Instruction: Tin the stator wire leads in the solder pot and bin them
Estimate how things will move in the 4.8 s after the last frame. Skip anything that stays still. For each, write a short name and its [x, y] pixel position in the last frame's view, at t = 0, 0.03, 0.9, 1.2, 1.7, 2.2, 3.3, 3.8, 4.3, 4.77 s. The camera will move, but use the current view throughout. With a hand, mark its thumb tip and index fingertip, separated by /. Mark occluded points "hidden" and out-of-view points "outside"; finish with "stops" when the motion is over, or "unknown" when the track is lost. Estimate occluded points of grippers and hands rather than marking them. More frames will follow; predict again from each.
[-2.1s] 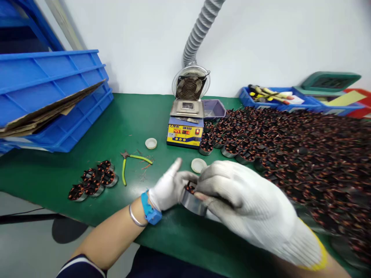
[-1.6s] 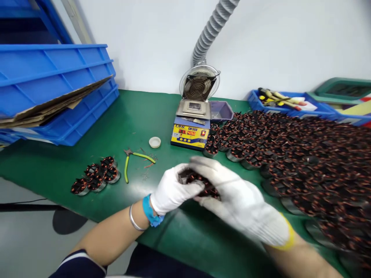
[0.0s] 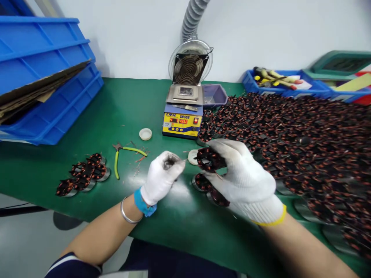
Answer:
copper-wound stator: [210, 159] [210, 159] [206, 162] [211, 152] [204, 151] [201, 143] [181, 71] [184, 73] [242, 121] [234, 170]
left hand: [187, 161]/[179, 166] [188, 162]/[180, 166] [185, 155]/[177, 164] [177, 147]/[174, 155] [183, 152]/[180, 157] [182, 154]/[180, 158] [184, 154]/[184, 157] [184, 155]/[184, 157] [184, 153]/[183, 157] [187, 153]/[184, 156]
right hand: [209, 166]/[203, 144] [209, 166]/[202, 145] [206, 170]/[198, 150] [213, 158]/[205, 142] [206, 157]/[204, 149] [201, 145]/[206, 145] [185, 77]/[184, 75] [183, 82]/[194, 77] [227, 126]/[239, 110] [243, 151]/[241, 138]

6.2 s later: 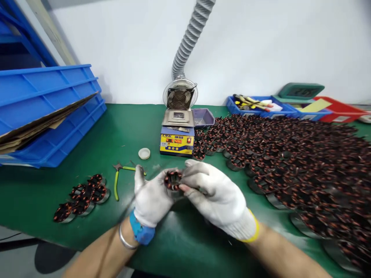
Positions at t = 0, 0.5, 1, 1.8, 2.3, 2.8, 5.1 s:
copper-wound stator: [174, 182] [172, 191] [164, 178] [187, 192] [195, 185] [197, 187] [178, 102]
left hand: [143, 161]/[169, 173] [160, 165]/[163, 180] [179, 185]/[159, 171] [180, 191]/[181, 179] [183, 183]/[176, 189] [175, 185]/[165, 195] [174, 167]/[173, 164]
right hand: [184, 185]/[182, 190] [189, 193]/[188, 201] [209, 167]/[210, 181] [185, 200]/[179, 180] [202, 192]/[190, 172] [206, 193]/[192, 174] [180, 111]/[177, 101]

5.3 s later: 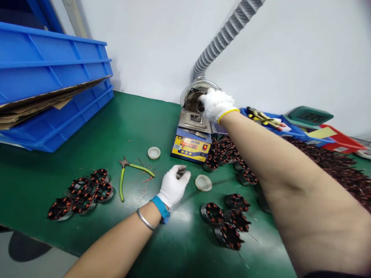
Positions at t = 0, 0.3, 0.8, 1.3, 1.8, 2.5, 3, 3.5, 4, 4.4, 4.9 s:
copper-wound stator: [202, 103] [208, 99] [243, 117] [276, 214] [281, 237] [255, 244] stops
copper-wound stator: hidden hidden hidden hidden [283, 206] [282, 205] [227, 215] [208, 193] [209, 198] [216, 205] [226, 212]
left hand: [188, 172]/[187, 169] [188, 173]/[187, 169] [188, 171]/[186, 168] [193, 171]/[184, 167] [196, 173]/[185, 168] [198, 176]/[186, 170] [241, 236]/[222, 195] [227, 203]/[205, 183] [225, 213]/[198, 181] [232, 224]/[198, 188] [233, 230]/[208, 193]
right hand: [201, 113]/[201, 102] [197, 106]/[209, 103] [234, 120]/[233, 119] [264, 216]/[267, 199] [260, 235]/[259, 215] [270, 205]/[279, 205] [233, 224]/[226, 214] [226, 194]/[218, 189] [231, 211]/[224, 211] [229, 213]/[225, 220] [231, 197]/[221, 192]

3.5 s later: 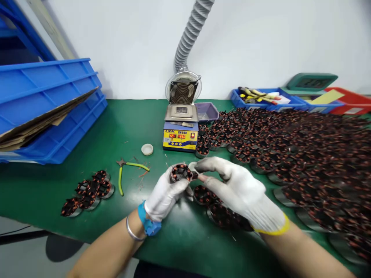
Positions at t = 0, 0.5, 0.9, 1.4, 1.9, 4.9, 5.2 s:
copper-wound stator: [242, 222] [242, 222] [242, 222] [242, 222] hidden [263, 219] [247, 216]
copper-wound stator: [181, 175] [184, 179] [187, 184] [195, 188] [195, 196] hidden [188, 178]
left hand: [192, 180]/[186, 169] [200, 191]/[181, 167] [207, 199]/[179, 173] [207, 204]/[188, 177] [182, 173]/[186, 179] unknown
right hand: [201, 175]/[197, 172] [207, 188]/[204, 190] [203, 190]/[201, 196] [203, 175]/[197, 173] [196, 186]/[195, 183] [251, 222]/[251, 204] [239, 228]/[255, 190]

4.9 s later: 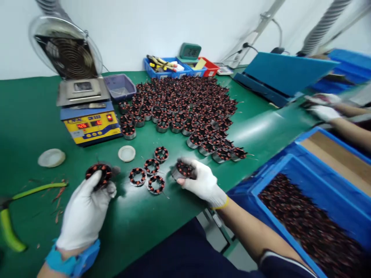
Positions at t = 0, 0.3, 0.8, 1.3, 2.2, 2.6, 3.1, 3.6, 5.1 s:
copper-wound stator: [184, 170] [174, 174] stops
copper-wound stator: hidden [106, 179] [131, 187] [134, 184] [138, 141] [129, 147] [124, 141] [95, 94] [171, 108]
right hand: [177, 179]/[176, 163] [172, 188]/[172, 153] [137, 185]/[117, 175] [145, 179]/[128, 171] [140, 144]/[136, 135] [131, 146]/[132, 144] [121, 146]/[127, 147] [85, 94]/[97, 91] [162, 108]/[162, 88]

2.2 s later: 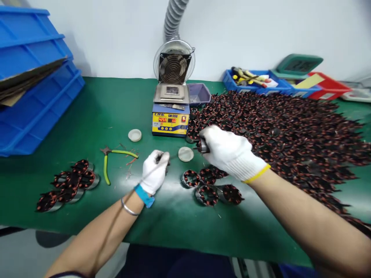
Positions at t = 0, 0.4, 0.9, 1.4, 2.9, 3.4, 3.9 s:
copper-wound stator: [203, 144] [191, 147] [191, 140] [187, 95] [264, 125] [244, 171] hidden
left hand: [168, 152]/[165, 160] [169, 151]/[167, 157] [169, 151]/[167, 156] [171, 152]/[170, 157] [175, 150]/[171, 154] [175, 151]/[169, 153] [177, 153]/[170, 155]
right hand: [206, 149]/[203, 139] [196, 147]/[194, 145] [188, 143]/[189, 146] [183, 94]/[188, 93] [255, 122]/[258, 101] [239, 172]/[244, 159] [238, 190]/[228, 174]

